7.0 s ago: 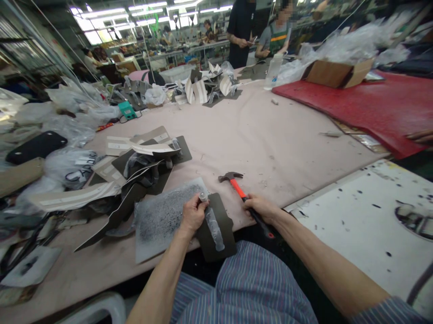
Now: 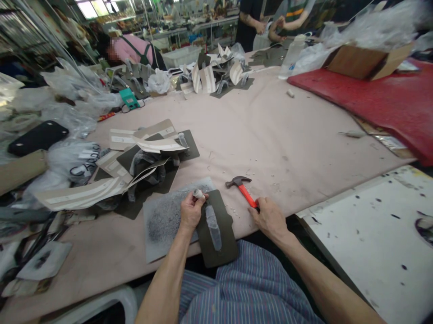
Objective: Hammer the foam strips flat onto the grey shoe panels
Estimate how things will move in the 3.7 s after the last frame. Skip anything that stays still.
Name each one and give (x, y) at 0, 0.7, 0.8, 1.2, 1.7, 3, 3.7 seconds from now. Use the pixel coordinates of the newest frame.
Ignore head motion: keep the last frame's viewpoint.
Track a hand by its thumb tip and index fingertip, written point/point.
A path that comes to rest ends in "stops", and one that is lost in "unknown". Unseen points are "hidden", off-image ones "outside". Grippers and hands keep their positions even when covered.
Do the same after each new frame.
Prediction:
claw hammer with red and black handle: (249, 198) (247, 200) (242, 188) (227, 177) (240, 192) (255, 202) (251, 196)
right hand: (251, 207)/(258, 206) (243, 198)/(244, 204) (243, 191)/(244, 201) (231, 189)/(236, 193) (241, 198)/(244, 203) (209, 233)/(215, 218) (254, 204)/(256, 202)

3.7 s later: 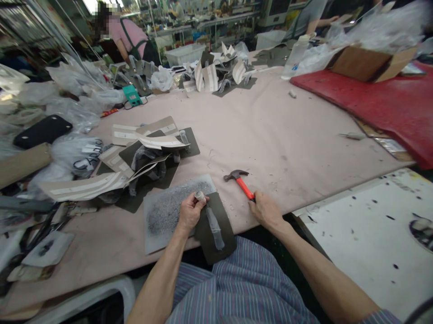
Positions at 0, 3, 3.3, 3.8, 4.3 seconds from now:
small metal punch: (199, 196) (174, 217) (177, 210) (173, 211) (183, 195)
dark grey panel with foam strip: hidden hidden (160, 149) (197, 171) (218, 231)
left hand: (206, 200)/(204, 197) (179, 212)/(181, 208) (182, 210)/(182, 207) (181, 210)/(179, 207) (192, 196)/(189, 194)
right hand: (251, 202)/(254, 200) (151, 192)/(149, 187) (175, 155)/(174, 148) (213, 168)/(214, 170) (228, 253)/(227, 255)

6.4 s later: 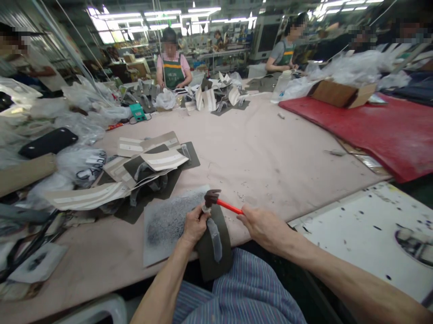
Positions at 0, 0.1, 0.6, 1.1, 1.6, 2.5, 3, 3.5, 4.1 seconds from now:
claw hammer with red and black handle: (235, 210) (237, 202) (250, 207) (250, 207) (250, 207) (247, 205) (261, 183) (247, 203) (252, 209)
small metal punch: (205, 209) (206, 207) (205, 207) (184, 198) (204, 203) (208, 206) (209, 206) (210, 209) (194, 201)
dark grey panel with foam strip: (214, 241) (215, 239) (213, 238) (222, 231) (221, 236) (223, 239) (222, 238) (221, 239) (218, 237)
left hand: (208, 212)/(211, 210) (208, 212)/(211, 210) (210, 210)/(209, 207) (195, 201)/(191, 198) (211, 206)/(209, 202) (213, 210)/(215, 209) (213, 211)/(216, 210) (213, 212)/(216, 209) (202, 203)/(200, 202)
right hand: (239, 214)/(245, 220) (242, 210)/(247, 216) (219, 242)/(211, 237) (218, 227)/(219, 220) (214, 237)/(214, 224) (245, 204)/(244, 210) (260, 201)/(263, 207) (250, 209)/(253, 215) (222, 238)/(214, 233)

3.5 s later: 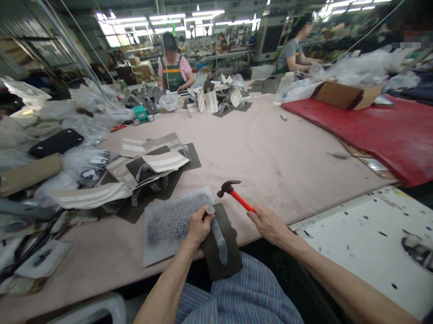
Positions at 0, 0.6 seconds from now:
small metal punch: (209, 212) (193, 203)
left hand: (212, 214)/(215, 211) (201, 205)/(199, 204)
right hand: (249, 212)/(252, 218) (220, 241)/(212, 235)

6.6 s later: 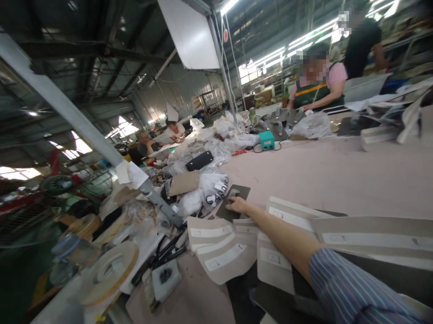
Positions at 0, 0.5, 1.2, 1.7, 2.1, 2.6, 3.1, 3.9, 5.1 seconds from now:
dark grey panel with foam strip: (233, 194) (232, 180) hidden hidden hidden hidden hidden hidden hidden

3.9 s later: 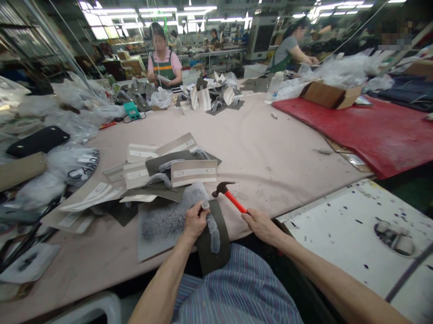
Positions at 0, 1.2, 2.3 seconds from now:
small metal punch: (204, 206) (189, 204) (200, 204)
left hand: (207, 210)/(209, 207) (197, 207)/(195, 204) (206, 208)/(206, 206)
right hand: (243, 213)/(246, 221) (210, 232)/(210, 218) (241, 218)/(242, 214)

